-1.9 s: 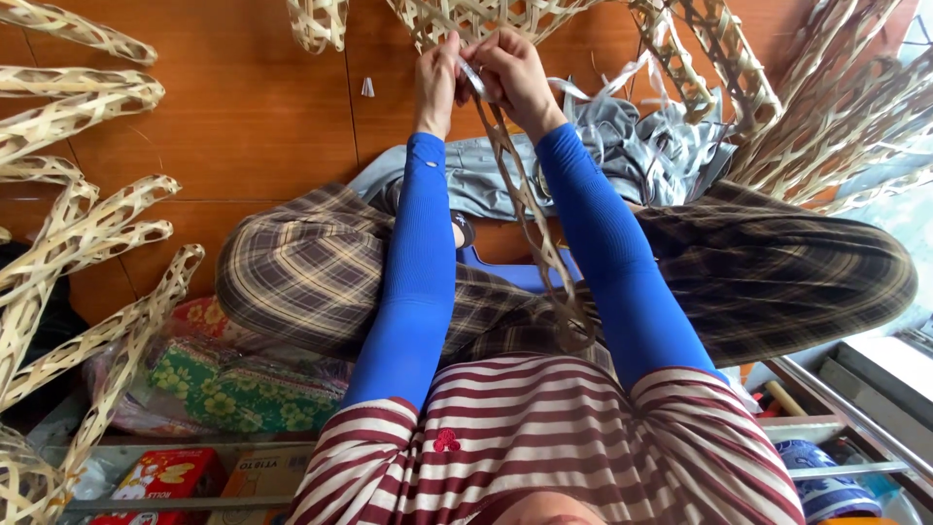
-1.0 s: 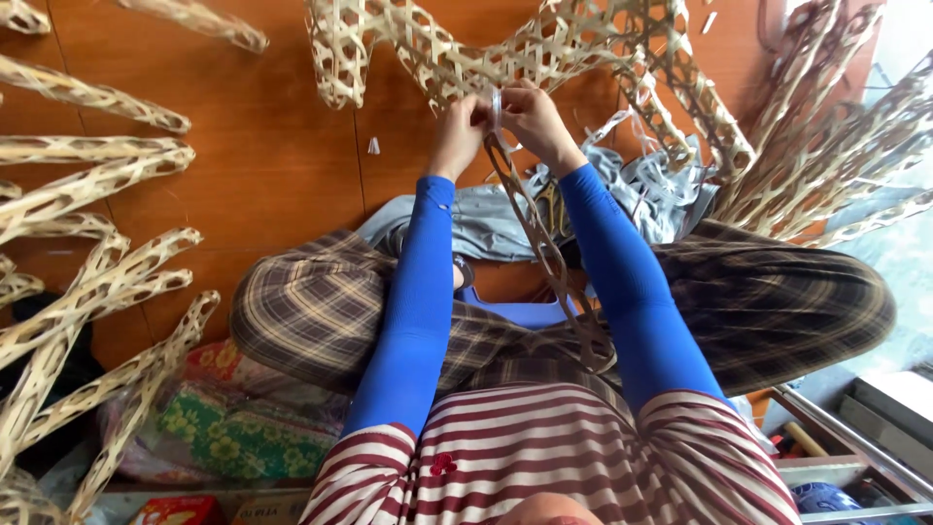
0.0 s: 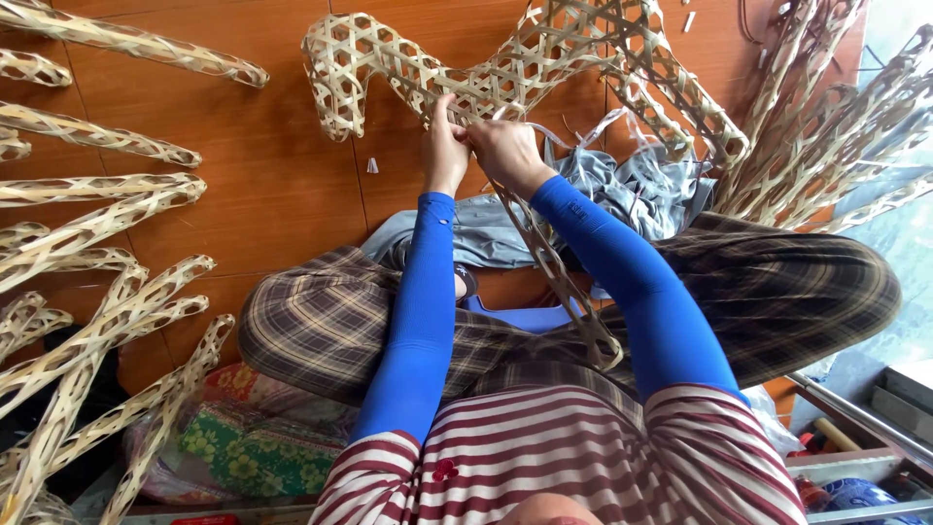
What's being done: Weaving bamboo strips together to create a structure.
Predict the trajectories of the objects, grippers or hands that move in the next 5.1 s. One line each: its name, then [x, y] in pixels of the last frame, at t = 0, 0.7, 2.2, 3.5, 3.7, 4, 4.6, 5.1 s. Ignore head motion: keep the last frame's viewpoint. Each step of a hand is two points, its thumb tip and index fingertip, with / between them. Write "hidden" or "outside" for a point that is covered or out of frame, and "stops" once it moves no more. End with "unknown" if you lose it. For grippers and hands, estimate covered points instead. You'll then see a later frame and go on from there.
woven bamboo horse frame: [510, 82] [512, 80] [518, 76] [514, 80] [509, 72] [516, 76] [511, 72] [502, 39]
brass-handled scissors: hidden hidden [554, 171] [507, 179] [528, 195] [485, 284] stops
white plastic tying ribbon: [510, 114] [468, 122] [537, 115] [558, 109] [575, 101] [572, 151] [551, 165] [579, 109]
left hand: [464, 133]/[451, 92] [467, 128]/[454, 90] [485, 126]/[476, 140] [526, 108]/[523, 114] [537, 103]/[535, 111] [546, 143]/[541, 151] [435, 86]/[426, 87] unknown
right hand: [470, 137]/[475, 136] [475, 128]/[474, 124] [546, 176]/[554, 171] [512, 175]/[512, 159] [532, 193]/[540, 183] [548, 185]/[546, 176] [556, 164]/[556, 170] [535, 154]/[540, 143]

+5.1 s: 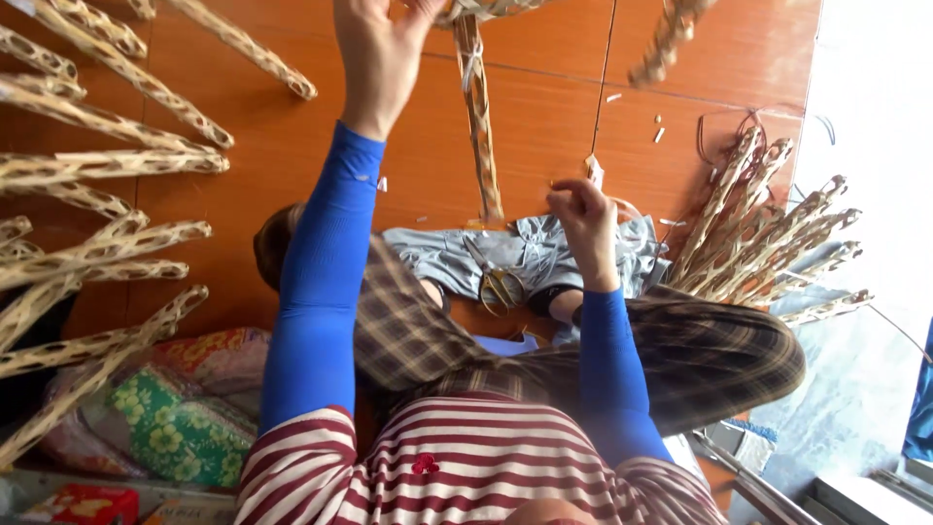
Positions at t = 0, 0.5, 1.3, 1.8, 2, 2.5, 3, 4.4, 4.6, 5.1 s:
woven bamboo horse frame: [535, 114] [543, 56] [572, 79] [574, 78] [577, 77] [576, 80] [583, 77] [588, 67] [589, 67] [577, 58]
white plastic tying ribbon: [593, 172] [558, 195] [493, 144] [551, 112] [547, 98] [539, 114] [538, 85] [562, 193] [563, 195] [556, 192]
right hand: [551, 201]/[556, 193] [487, 135]/[514, 87] [486, 147]/[498, 100] [552, 140]/[556, 113] [558, 135]/[557, 130] [561, 142]/[564, 152] [539, 102]/[541, 106] [552, 95]/[532, 81] [547, 94]/[530, 84] [549, 80]/[555, 34]

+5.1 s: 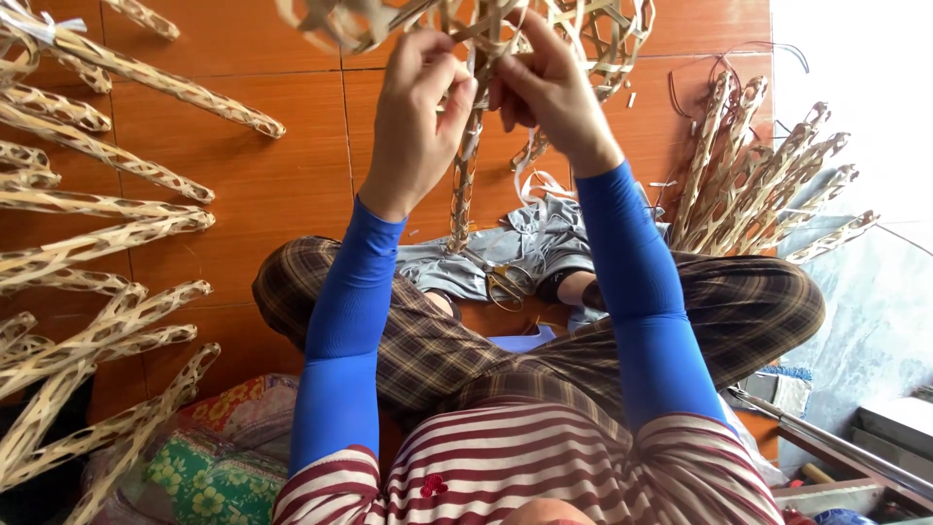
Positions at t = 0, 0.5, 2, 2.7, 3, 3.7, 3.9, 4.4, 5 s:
woven bamboo horse frame: [525, 26] [533, 9] [519, 0] [510, 4] [522, 15] [542, 40] [541, 20] [546, 39] [535, 36]
white plastic tying ribbon: [531, 172] hidden [481, 162] [473, 163] [478, 162] [462, 143] [486, 86] [435, 68] [455, 50]
left hand: [469, 78]/[460, 82] [479, 76]/[471, 75] [452, 74]/[454, 68] [456, 82]/[450, 87] [440, 69]/[438, 75] [463, 68]/[447, 58] [467, 69]/[458, 63] [461, 60]/[456, 53] [453, 58]/[431, 10]
right hand: [499, 56]/[496, 6] [481, 100]/[506, 8] [457, 75]/[467, 56] [485, 61]/[477, 68] [433, 72]/[452, 64] [455, 119]/[456, 108] [514, 57]/[504, 41] [460, 102]/[464, 60] [447, 96]/[452, 44]

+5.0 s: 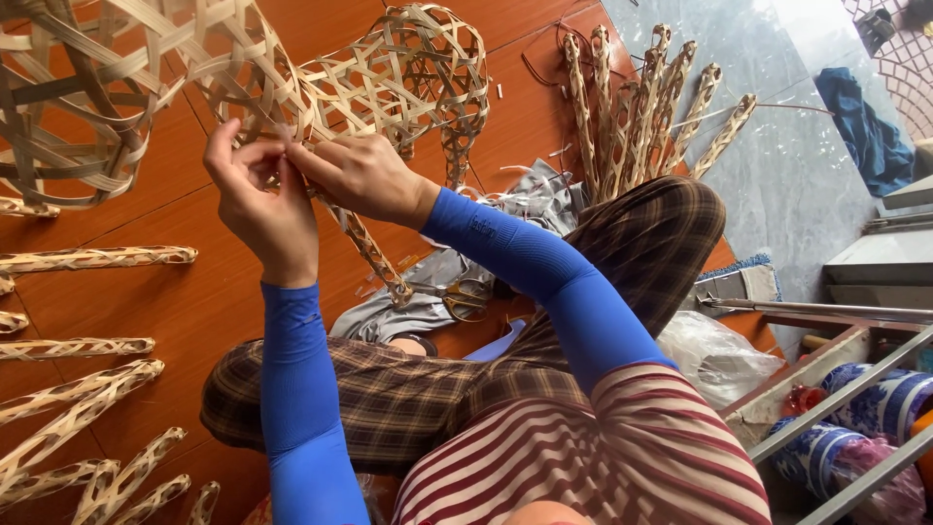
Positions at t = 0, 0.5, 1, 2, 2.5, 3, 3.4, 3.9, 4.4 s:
woven bamboo horse frame: [350, 95] [345, 86] [336, 89] [331, 113] [334, 111] [348, 99] [362, 93] [386, 109] [369, 112]
brass-handled scissors: [456, 296] [456, 296] [447, 290] [438, 283] [483, 259] [486, 62] [458, 79] [481, 74] [507, 60]
white plastic tying ribbon: [286, 139] [283, 145] [290, 167] [309, 248] [310, 259] [348, 256] [394, 252] [392, 236] hidden
left hand: [287, 146]/[238, 120] [279, 148]/[270, 150] [279, 162]/[278, 173] [271, 161]/[262, 173] [284, 167]/[277, 173] [349, 169]/[339, 170] [392, 174]/[381, 168] [409, 175]/[398, 166] [383, 166]/[377, 164]
right hand: [305, 177]/[282, 134] [291, 150]/[287, 138] [302, 149]/[298, 136] [455, 294]/[446, 276] [492, 266]/[474, 258] [472, 95]/[511, 58] [456, 55]/[471, 28] [471, 44]/[468, 28] [510, 69]/[528, 65]

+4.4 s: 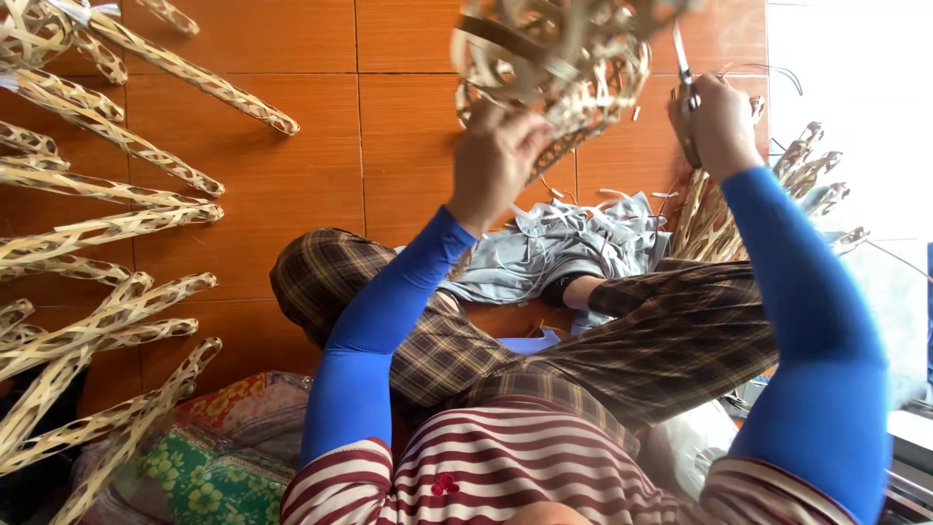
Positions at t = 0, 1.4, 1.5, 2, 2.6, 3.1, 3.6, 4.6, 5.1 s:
woven bamboo horse frame: [561, 73] [477, 70] [471, 61] outside [450, 4] [445, 19] [447, 22] [679, 47] [653, 69]
brass-handled scissors: [687, 90] [516, 250] [503, 245] [511, 262] stops
woven bamboo leg tube: [745, 163] [745, 163] [745, 163] [797, 126] outside [696, 96] [466, 170] [367, 144] [382, 169]
left hand: [544, 128]/[538, 123] [418, 100]/[421, 93] [406, 96]/[409, 88] [379, 83]/[388, 69] [394, 76]/[400, 60] [402, 69]/[418, 60] [441, 97]/[445, 117] [320, 104]/[359, 74] [521, 135]/[532, 107]
right hand: [675, 100]/[692, 105] [495, 263]/[509, 249] [499, 263]/[509, 249] [677, 222]/[678, 224] [749, 131]/[760, 125] [630, 130]/[637, 108] [481, 194]/[472, 190] [694, 90]/[726, 41] [664, 111]/[674, 85]

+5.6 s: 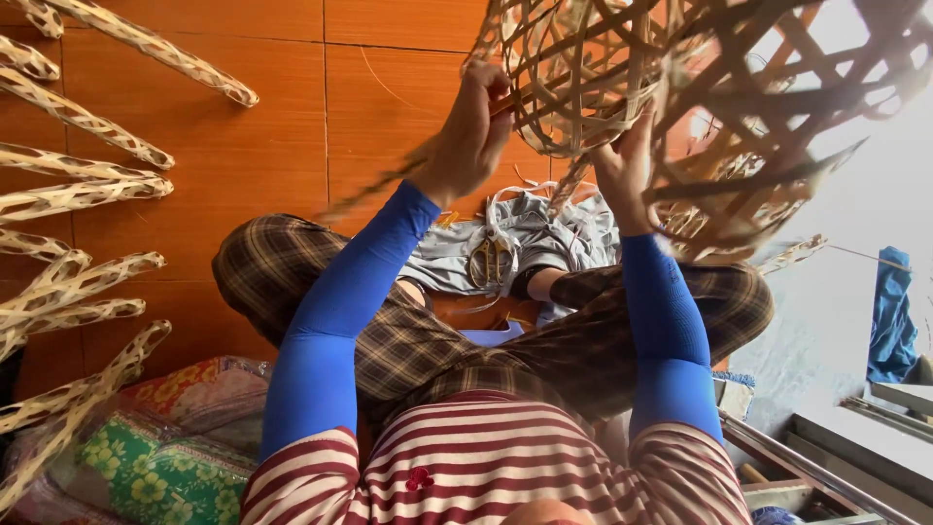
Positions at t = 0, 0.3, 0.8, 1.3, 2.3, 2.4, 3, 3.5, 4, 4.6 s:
woven bamboo horse frame: [583, 73] [576, 73] [586, 74] [604, 61] [601, 51] [599, 46] [585, 15] [598, 35] [583, 53] [526, 105]
woven bamboo leg tube: [408, 168] [400, 169] [424, 117] [426, 124] [350, 132] [348, 134] [355, 125] [392, 134] [419, 143] [430, 128]
left hand: [508, 110]/[504, 87] [492, 98]/[475, 89] [512, 95]/[493, 84] [523, 100]/[500, 100] [531, 109]/[504, 74] [532, 110]/[507, 70] [528, 89]/[515, 64] [532, 92]/[511, 92] [518, 91]/[500, 101] [452, 63]/[467, 65]
right hand: [594, 125]/[632, 86] [584, 120]/[615, 88] [587, 126]/[645, 76] [603, 115]/[659, 74] [615, 116]/[637, 79] [618, 114]/[635, 81] [620, 101]/[655, 57] [607, 112]/[619, 80] [592, 110]/[602, 84] [540, 116]/[550, 101]

